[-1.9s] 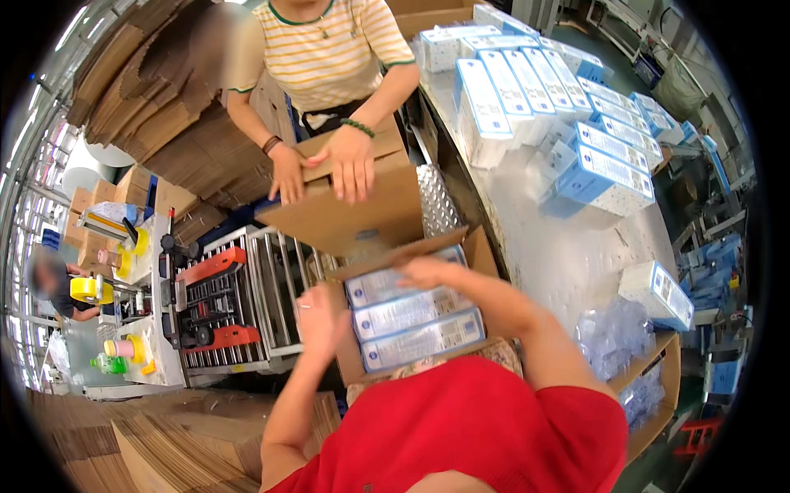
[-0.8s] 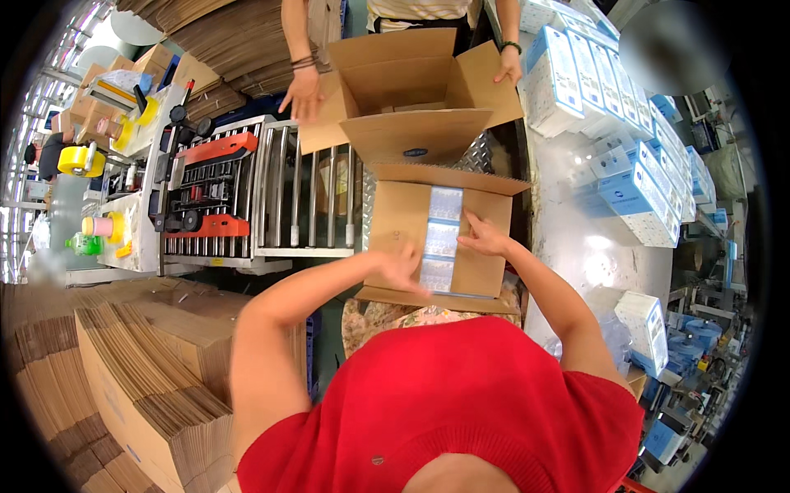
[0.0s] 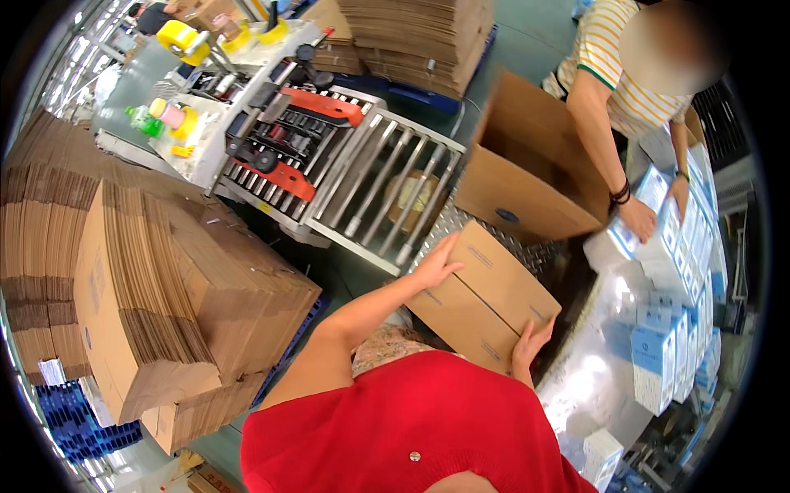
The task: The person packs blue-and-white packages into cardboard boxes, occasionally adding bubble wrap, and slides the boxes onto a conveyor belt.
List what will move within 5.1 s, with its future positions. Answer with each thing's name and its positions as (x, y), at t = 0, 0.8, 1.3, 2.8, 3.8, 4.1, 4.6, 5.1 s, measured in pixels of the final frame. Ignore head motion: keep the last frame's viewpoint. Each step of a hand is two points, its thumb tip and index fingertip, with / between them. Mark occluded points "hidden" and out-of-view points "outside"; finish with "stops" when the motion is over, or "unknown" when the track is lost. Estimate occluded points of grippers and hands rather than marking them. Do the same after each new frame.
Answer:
brown cardboard box: (481, 298) (350, 147) (296, 126) hidden hidden hidden hidden hidden
brown cardboard box: (99, 302) (99, 302) (99, 302) (123, 246) (492, 274) (487, 287) (475, 283) (424, 269)
left hand: (460, 264)/(454, 232) (361, 132)/(351, 110) (327, 157)/(312, 139) (122, 395)/(108, 382) (446, 215)/(439, 203) (456, 181)/(441, 175) (392, 211)/(371, 167) (376, 297)/(399, 251)
right hand: (530, 323)/(554, 317) (396, 152)/(426, 139) (385, 132)/(392, 123) (364, 319)/(364, 289) (553, 300)/(565, 298) (517, 318)/(533, 308) (524, 301)/(530, 284) (480, 269)/(508, 233)

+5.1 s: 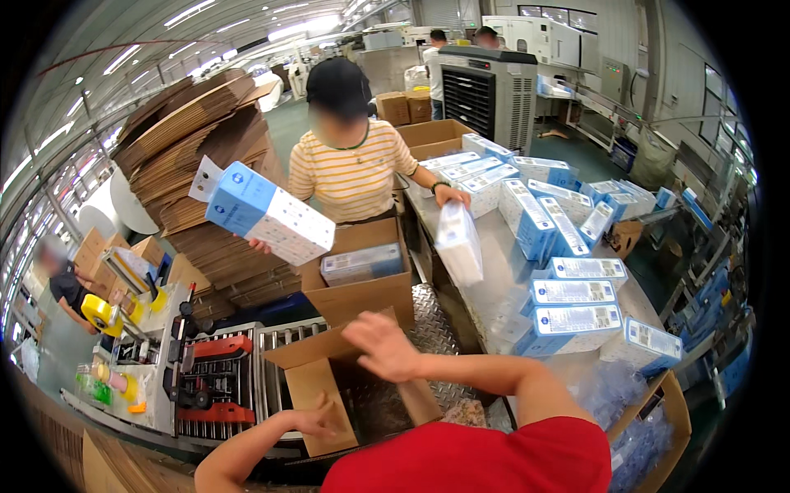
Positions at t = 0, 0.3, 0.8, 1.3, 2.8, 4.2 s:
brown cardboard box: (352, 394) (355, 378) (374, 389) (433, 374) (372, 383) (400, 395)
blue-and-white package: (568, 329) (568, 329) (568, 329) (568, 329) (572, 334) (379, 310)
blue-and-white package: (571, 293) (571, 293) (571, 293) (571, 293) (571, 293) (520, 265)
left hand: (336, 433)/(331, 397) (346, 455)/(351, 437) (347, 396)/(352, 389) (352, 412)/(361, 420) (294, 392)/(287, 371) (350, 342)/(345, 307)
right hand: (370, 359)/(361, 327) (349, 401)/(331, 387) (375, 368)/(379, 345) (482, 317)/(493, 316) (563, 342)/(555, 313) (520, 286)/(539, 248)

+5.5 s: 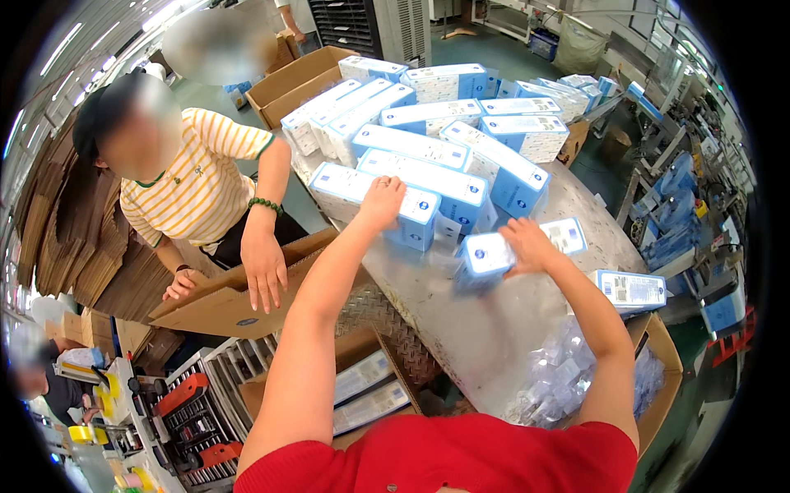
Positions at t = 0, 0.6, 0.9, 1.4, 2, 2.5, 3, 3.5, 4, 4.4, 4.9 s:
blue-and-white package: (374, 201) (422, 239) (344, 225) (209, 383) (311, 403) (342, 367) (344, 364) (359, 379) stops
blue-and-white package: (521, 251) (559, 239) (535, 225) (324, 372) (351, 410) (363, 428) stops
clear plastic wrap piece: hidden hidden hidden hidden hidden (541, 353) (536, 359) (419, 356) hidden hidden hidden
blue-and-white package: (426, 185) (426, 185) (426, 185) (426, 185) (426, 185) (426, 185) (426, 185) (426, 185) (462, 239) (444, 288) (441, 277)
blue-and-white package: (496, 166) (496, 166) (496, 166) (496, 166) (496, 166) (496, 166) (496, 166) (496, 166) (496, 166) (496, 166) (533, 226)
left hand: (394, 221)/(398, 187) (412, 252)/(408, 210) (322, 252)/(320, 221) (153, 402)/(164, 376) (304, 413)/(315, 388) (338, 381)/(349, 360) (347, 385)/(340, 365) (406, 366)/(411, 355) (351, 393)/(357, 371) (442, 294)/(452, 244) (401, 314)/(389, 265)
right hand: (514, 272)/(503, 232) (580, 245)/(580, 223) (587, 233)/(562, 212) (373, 341)/(379, 294) (368, 419)/(364, 402) (363, 405)/(368, 397) (539, 346)/(552, 344) (432, 362)/(430, 358) (508, 286)/(518, 250) (457, 279)/(445, 239) (531, 251)/(527, 211)

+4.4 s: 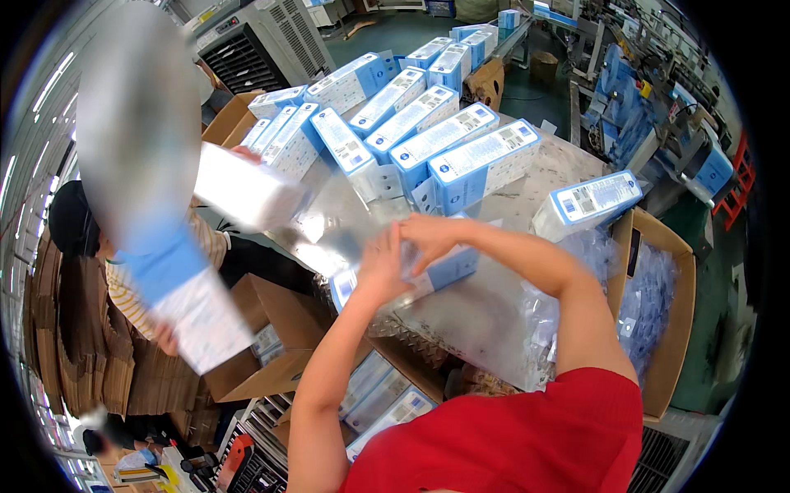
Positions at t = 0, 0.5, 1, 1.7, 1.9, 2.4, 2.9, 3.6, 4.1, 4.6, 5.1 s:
brown cardboard box: (370, 394) (370, 394) (370, 394) (370, 394) (370, 394) (368, 412) (364, 407) (351, 418) (256, 451) (242, 475) outside
blue-and-white package: (407, 271) (386, 267) (322, 401) (400, 414) (403, 417) (394, 427) (394, 427) hidden hidden hidden hidden
blue-and-white package: (485, 164) (472, 179) (383, 222) (299, 384) (355, 388) (346, 389) (346, 389) hidden hidden hidden hidden
left hand: (410, 278)/(397, 229) (369, 311)/(339, 272) (333, 425)/(297, 402) (380, 413)/(360, 393) (377, 416)/(365, 398) (351, 451)/(318, 430) (388, 464)/(380, 430) (333, 413)/(311, 404) (248, 445)/(233, 444) (237, 444)/(224, 443) outside
right hand: (419, 259)/(394, 226) (486, 203)/(467, 167) (412, 219)/(415, 184) (353, 391)/(335, 357) (371, 384)/(347, 376) (398, 342)/(398, 319) (379, 391)/(376, 363) (397, 368)/(397, 338) (285, 406)/(276, 382) (251, 435)/(240, 415) (296, 400)/(298, 398)

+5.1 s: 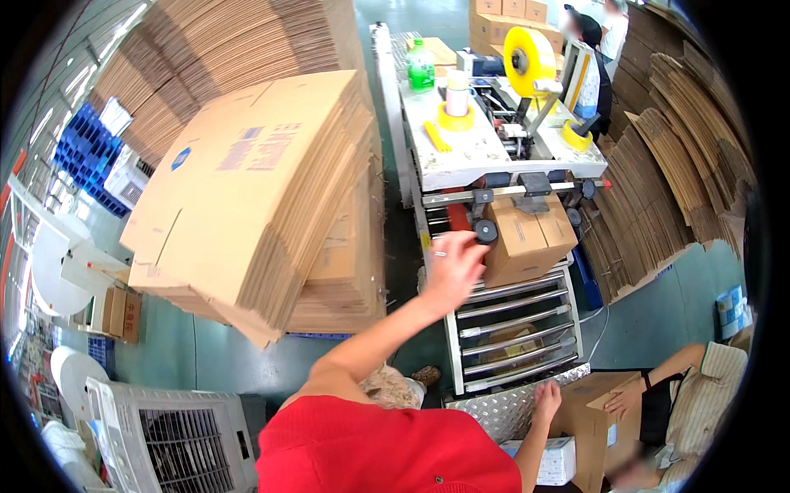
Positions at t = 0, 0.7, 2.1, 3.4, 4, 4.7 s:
brown cardboard box: (228, 185) (212, 193) (540, 466) (515, 438) (507, 452) (529, 441)
left hand: (479, 270)/(484, 251) (245, 295)/(245, 278) (596, 413)/(596, 384) (466, 450)/(491, 426) (511, 460)/(523, 465) (495, 417)/(519, 402)
right hand: (551, 381)/(549, 379) (554, 432)/(554, 426) outside (512, 446)/(542, 427) (531, 484)/(556, 484) outside

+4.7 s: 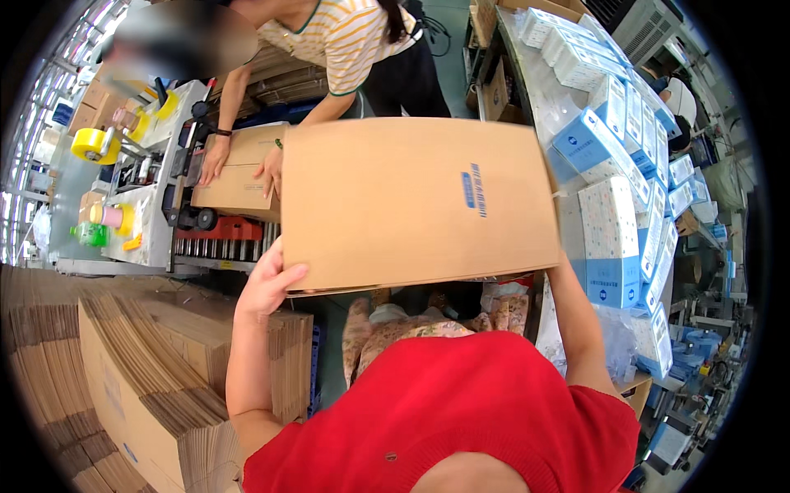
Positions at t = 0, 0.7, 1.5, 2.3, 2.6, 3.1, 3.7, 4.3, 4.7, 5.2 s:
brown cardboard box: (417, 203) (391, 234) (399, 251) stops
blue-and-white package: (592, 148) (592, 148) (579, 147) (344, 68) (407, 252) (441, 268) (445, 265) (445, 265) hidden hidden
blue-and-white package: (610, 240) (610, 240) (596, 242) (582, 161) (481, 115) (433, 235) (433, 235) (433, 235) (433, 235) hidden
blue-and-white package: hidden (605, 103) (605, 103) (605, 103) (605, 103) (605, 103) (589, 112) (574, 112) (438, 250) (413, 288)
blue-and-white package: hidden (649, 215) (649, 215) (649, 215) (649, 215) (649, 215) (617, 235) (613, 233) (599, 160) (443, 219)
left hand: (305, 267)/(309, 235) (303, 250)/(284, 220) (576, 170)/(603, 148) (306, 128)/(300, 78) (416, 270)/(428, 235) (454, 280)/(461, 270) (580, 154)/(577, 145) (570, 111)/(564, 68) (427, 272)/(441, 232) (431, 273)/(437, 250)
right hand: (535, 214)/(522, 204) (491, 232)/(508, 212) (579, 258)/(598, 230) (593, 214)/(626, 181) (503, 188)/(515, 144) (479, 202)/(485, 202) (588, 266)/(611, 233) (584, 246)/(605, 224) (597, 208)/(627, 179) (427, 229)/(424, 211)

